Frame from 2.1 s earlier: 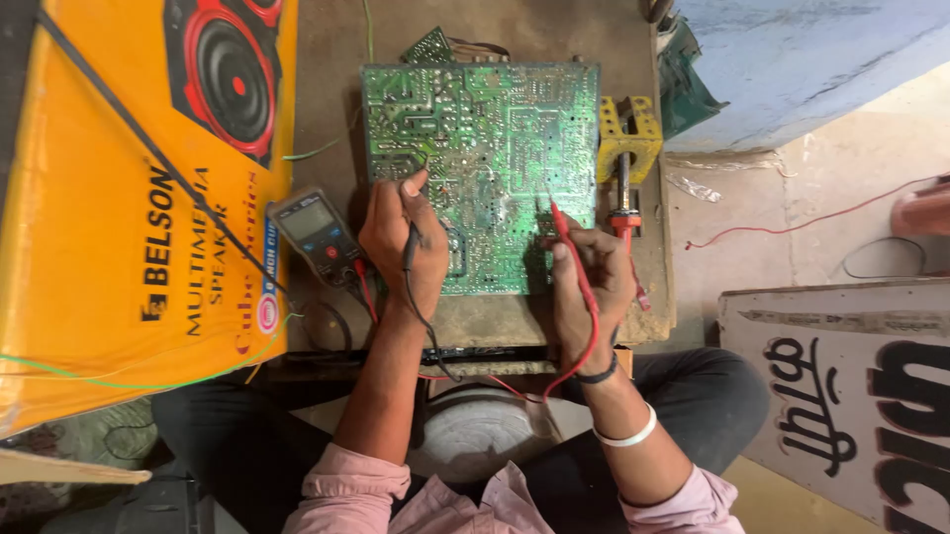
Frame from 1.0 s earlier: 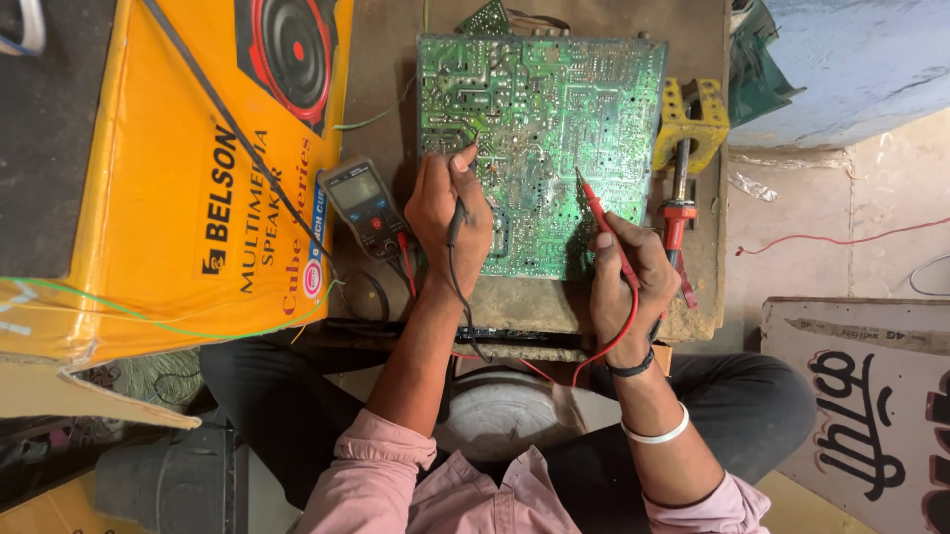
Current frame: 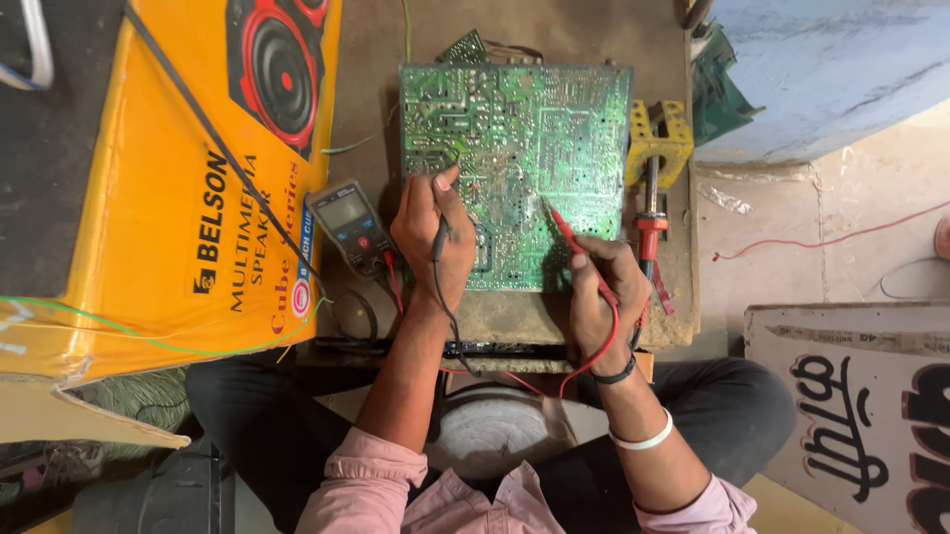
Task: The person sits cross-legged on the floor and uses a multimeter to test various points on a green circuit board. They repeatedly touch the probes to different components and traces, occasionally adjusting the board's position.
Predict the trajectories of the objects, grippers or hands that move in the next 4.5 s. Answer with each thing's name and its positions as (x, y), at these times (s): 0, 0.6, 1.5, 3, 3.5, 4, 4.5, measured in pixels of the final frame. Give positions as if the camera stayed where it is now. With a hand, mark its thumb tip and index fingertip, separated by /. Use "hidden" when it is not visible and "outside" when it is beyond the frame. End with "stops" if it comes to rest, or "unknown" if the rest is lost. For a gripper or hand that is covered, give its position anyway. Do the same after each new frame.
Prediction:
red multimeter probe: (568, 237) (567, 225) (564, 221) (567, 233) (568, 236) (571, 233) (816, 432)
right hand: (583, 253)/(581, 242) (575, 247)/(579, 230) (576, 245)/(579, 230) (588, 255)/(584, 242) (586, 257)/(583, 246) (585, 254)/(587, 242) (786, 481)/(828, 453)

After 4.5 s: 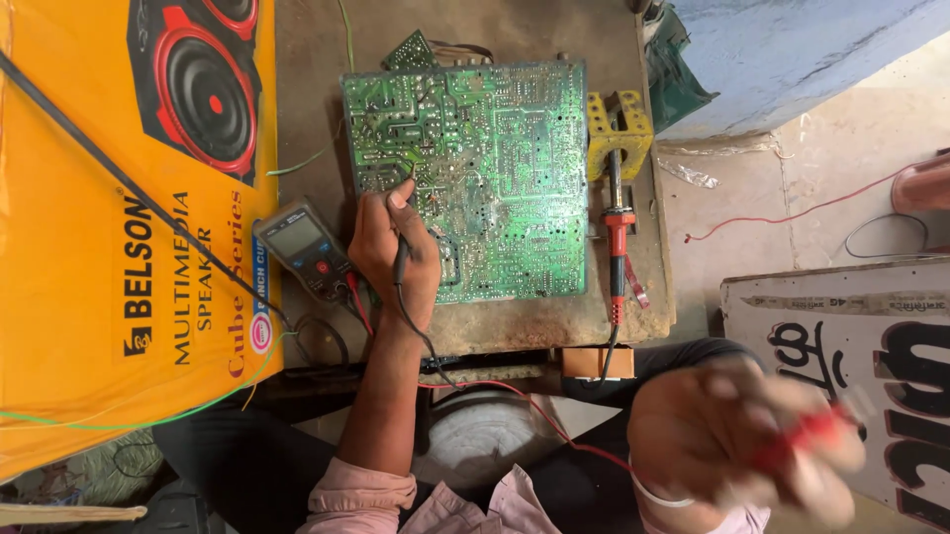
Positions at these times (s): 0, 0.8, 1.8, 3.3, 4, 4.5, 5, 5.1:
red multimeter probe: (799, 439) hidden (543, 293) (504, 276) (519, 300) (500, 418) (466, 415) (464, 415)
right hand: (772, 494)/(812, 460) (653, 408)/(663, 378) (527, 340)/(521, 311) (518, 287)/(503, 276) (506, 281)/(511, 268) (488, 416)/(494, 402) (460, 408)/(450, 393) (459, 411)/(449, 393)

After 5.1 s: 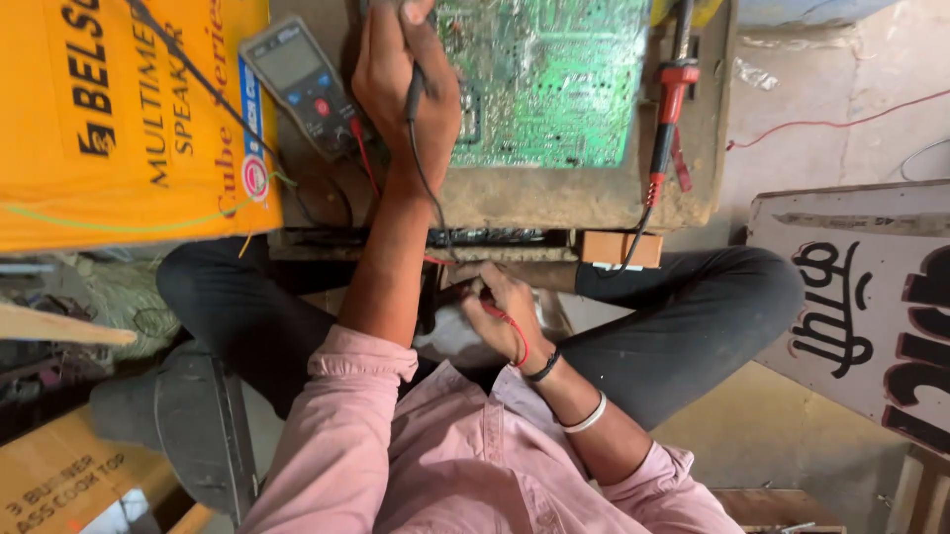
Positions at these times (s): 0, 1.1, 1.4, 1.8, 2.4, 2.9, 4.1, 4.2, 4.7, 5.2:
red multimeter probe: (478, 300) (452, 355) (449, 357) (442, 338) (602, 204) (558, 109) (547, 337) (520, 363) (496, 373) (486, 362)
left hand: (412, 17)/(427, 2) (416, 13)/(423, 2) (414, 11)/(425, 1) (408, 11)/outside outside/(428, 1) outside outside outside/(440, 0) (414, 7)/outside (412, 6)/outside
right hand: (473, 295)/(464, 276) (466, 364)/(459, 347) (459, 363)/(448, 348) (461, 343)/(461, 334) (609, 230)/(604, 208) (565, 142)/(574, 120) (537, 338)/(540, 327) (512, 376)/(512, 360) (507, 371)/(491, 362) (504, 351)/(488, 338)

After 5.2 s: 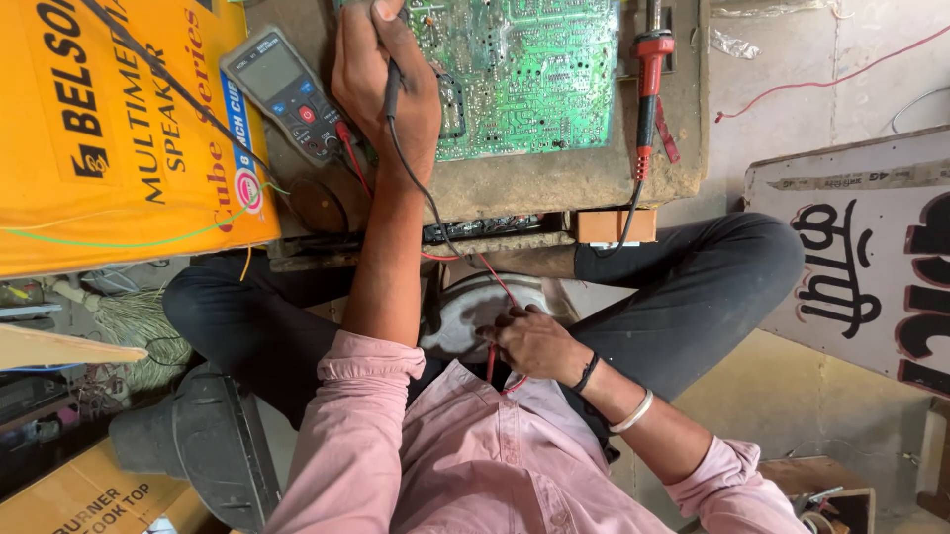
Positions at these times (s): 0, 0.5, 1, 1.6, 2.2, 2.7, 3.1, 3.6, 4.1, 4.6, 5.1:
left hand: (381, 20)/outside (385, 14)/(396, 36) (376, 12)/(396, 3) (380, 11)/(399, 1) (387, 20)/(390, 4) (384, 23)/(390, 16) (386, 22)/(397, 13) (375, 13)/outside (386, 1)/outside stops
right hand: (508, 348)/(491, 337) (523, 284)/(534, 234) (481, 268)/(521, 253) (486, 267)/(522, 248) (467, 281)/(501, 237) (500, 270)/(515, 233) (479, 339)/(488, 321) (486, 253)/(537, 220) (480, 264)/(525, 241) (485, 268)/(532, 256) (484, 274)/(526, 256)

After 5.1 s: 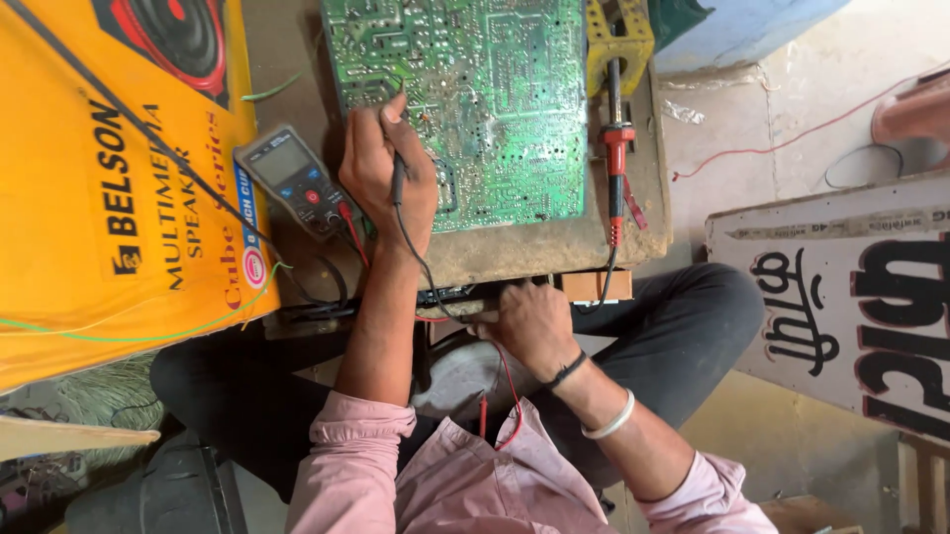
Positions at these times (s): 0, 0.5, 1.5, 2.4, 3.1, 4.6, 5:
small cream-tipped stick: hidden (542, 304) (595, 226) (594, 211) (595, 217) (590, 215) (590, 234)
right hand: (474, 334)/(513, 314) (523, 309)/(528, 290) (591, 231)/(604, 220) (594, 222)/(597, 204) (590, 222)/(600, 216) (584, 225)/(598, 198) (590, 238)/(613, 208)

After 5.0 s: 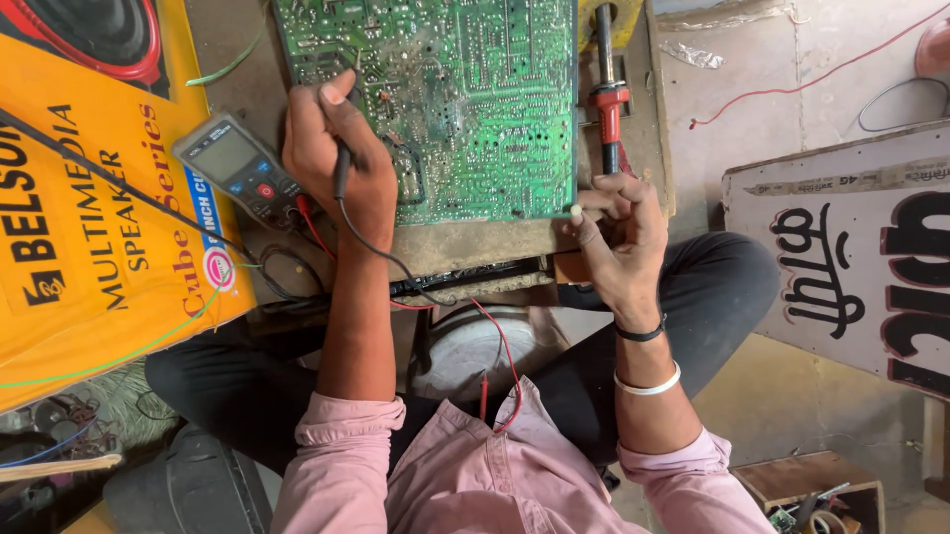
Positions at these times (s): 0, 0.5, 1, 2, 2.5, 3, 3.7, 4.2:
black multimeter probe: (344, 145) (323, 148) (325, 147) (329, 150) (337, 146) (342, 135) (326, 134) (317, 141)
small cream-tipped stick: (576, 211) (573, 215) (573, 224) (567, 236) (550, 257) (555, 225) (544, 213) hidden
left hand: (326, 87)/(346, 80) (302, 96)/(328, 81) (305, 98)/(330, 85) (308, 93)/(333, 82) (316, 91)/(333, 78) (326, 84)/(341, 74) (306, 97)/(334, 78) (291, 114)/(327, 96)
right hand: (576, 214)/(600, 181) (570, 225)/(600, 186) (573, 220)/(607, 169) (570, 229)/(600, 197) (565, 253)/(590, 218) (552, 234)/(563, 211) (550, 220)/(557, 211) (567, 208)/(574, 196)

